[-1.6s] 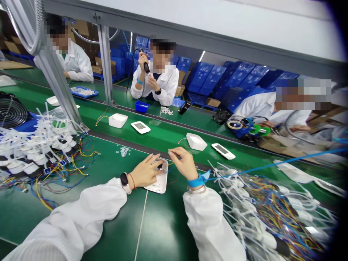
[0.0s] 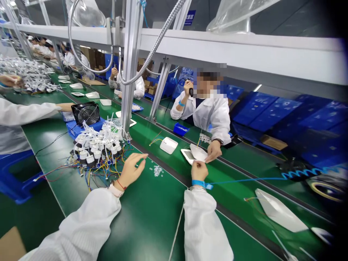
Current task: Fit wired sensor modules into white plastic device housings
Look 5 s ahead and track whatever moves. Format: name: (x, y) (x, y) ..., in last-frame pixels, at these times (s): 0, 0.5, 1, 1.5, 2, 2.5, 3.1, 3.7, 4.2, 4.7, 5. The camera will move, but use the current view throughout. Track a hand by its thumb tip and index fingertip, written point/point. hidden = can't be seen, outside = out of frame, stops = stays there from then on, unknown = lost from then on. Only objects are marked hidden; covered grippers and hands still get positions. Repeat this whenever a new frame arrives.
wired module with white tubes: hidden (96, 149) (93, 151) (95, 149) (83, 142) (120, 175) (170, 220) (185, 242) stops
left hand: (144, 161)/(148, 156) (102, 146)/(101, 142) (94, 150)/(94, 147) (98, 147)/(98, 142) (85, 133)/(83, 129) unknown
right hand: (192, 158)/(191, 159) (160, 179)/(161, 182) (160, 179)/(160, 181) (161, 180)/(160, 182) (161, 180)/(160, 182) (164, 178)/(162, 180) (162, 176)/(161, 178) (208, 213)/(203, 211) (193, 218)/(191, 219) (195, 218)/(192, 220) (197, 219)/(195, 219)

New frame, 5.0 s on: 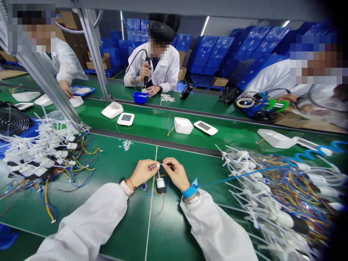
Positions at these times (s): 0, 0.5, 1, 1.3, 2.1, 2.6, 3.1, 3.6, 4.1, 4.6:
wired module with white tubes: (160, 184) (161, 194) (161, 197) (160, 199) (160, 195) (160, 194) (160, 195) (160, 197) (159, 195) (159, 192)
white plastic housing: (113, 110) (113, 110) (113, 110) (113, 110) (113, 110) (113, 110) (113, 110) (113, 110) (113, 110) (148, 116)
left hand: (158, 168)/(161, 166) (158, 175)/(163, 174) (159, 178)/(163, 177) (159, 180)/(164, 179) (159, 176)/(164, 175) (160, 176)/(164, 175) (160, 176)/(164, 176) (161, 178)/(165, 176) (161, 173)/(163, 174) (161, 175)/(163, 172)
right hand: (164, 165)/(163, 165) (164, 180)/(164, 182) (165, 178)/(164, 182) (165, 183)/(167, 187) (169, 174)/(169, 175) (173, 169)/(172, 172) (163, 173)/(162, 176) (162, 174)/(165, 177) (167, 140)/(165, 142) (152, 124)/(152, 125)

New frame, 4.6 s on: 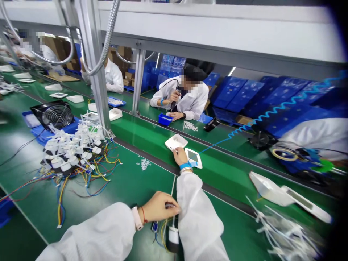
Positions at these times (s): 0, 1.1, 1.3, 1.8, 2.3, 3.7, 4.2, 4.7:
wired module with white tubes: (173, 236) outside (184, 245) (187, 228) (172, 194) (170, 191) (169, 193) (175, 195)
white plastic housing: (176, 143) (185, 229) (185, 229) (185, 229) (173, 213) (173, 211) (172, 208) (175, 211)
left hand: (179, 214)/(181, 212) outside (189, 240)/(188, 228) (191, 216)/(185, 212) (165, 190)/(164, 189) (166, 199)/(166, 192) (164, 207)/(171, 182) (166, 207)/(171, 182)
right hand: (173, 149)/(173, 150) outside/(155, 237) (181, 251)/(169, 234) (192, 238)/(188, 229) (180, 200)/(179, 192) (167, 196)/(163, 195) (164, 197)/(163, 200) (188, 202)/(187, 202)

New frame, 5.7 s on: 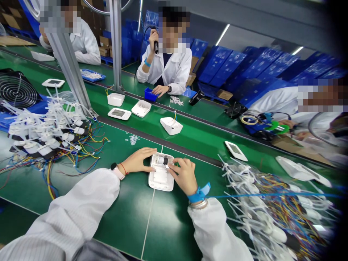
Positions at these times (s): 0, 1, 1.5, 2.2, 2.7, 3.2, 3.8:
white plastic housing: (162, 173) (150, 177) (172, 104) (176, 97) stops
white plastic housing: (141, 109) (141, 109) (141, 109) (162, 109) (160, 128) (152, 168) (152, 168)
left hand: (155, 172)/(160, 152) (148, 156)/(154, 147) (141, 145)/(145, 142) (145, 149)/(149, 145) (141, 146)/(146, 143) (104, 129)/(106, 125) (48, 147)/(43, 144)
right hand: (169, 168)/(167, 166) (161, 154)/(161, 159) (168, 117)/(166, 119) (164, 116)/(165, 117) (168, 136)/(167, 132) (168, 159)/(168, 154) (139, 136)/(139, 138)

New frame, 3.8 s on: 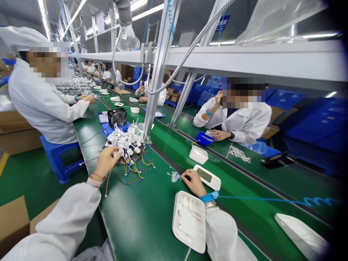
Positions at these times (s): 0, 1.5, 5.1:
wired module with white tubes: (117, 154) (139, 243) (216, 227)
left hand: (122, 153)/(120, 150) (132, 205)/(135, 186) unknown
right hand: (182, 176)/(181, 178) (182, 179)/(181, 181) (206, 236)/(193, 215)

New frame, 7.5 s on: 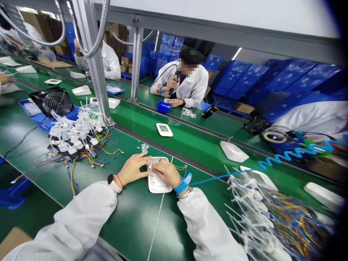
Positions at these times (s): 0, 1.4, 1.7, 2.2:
right hand: (152, 169)/(150, 169) (154, 170)/(152, 169) (167, 169)/(168, 167) (164, 169)/(164, 167)

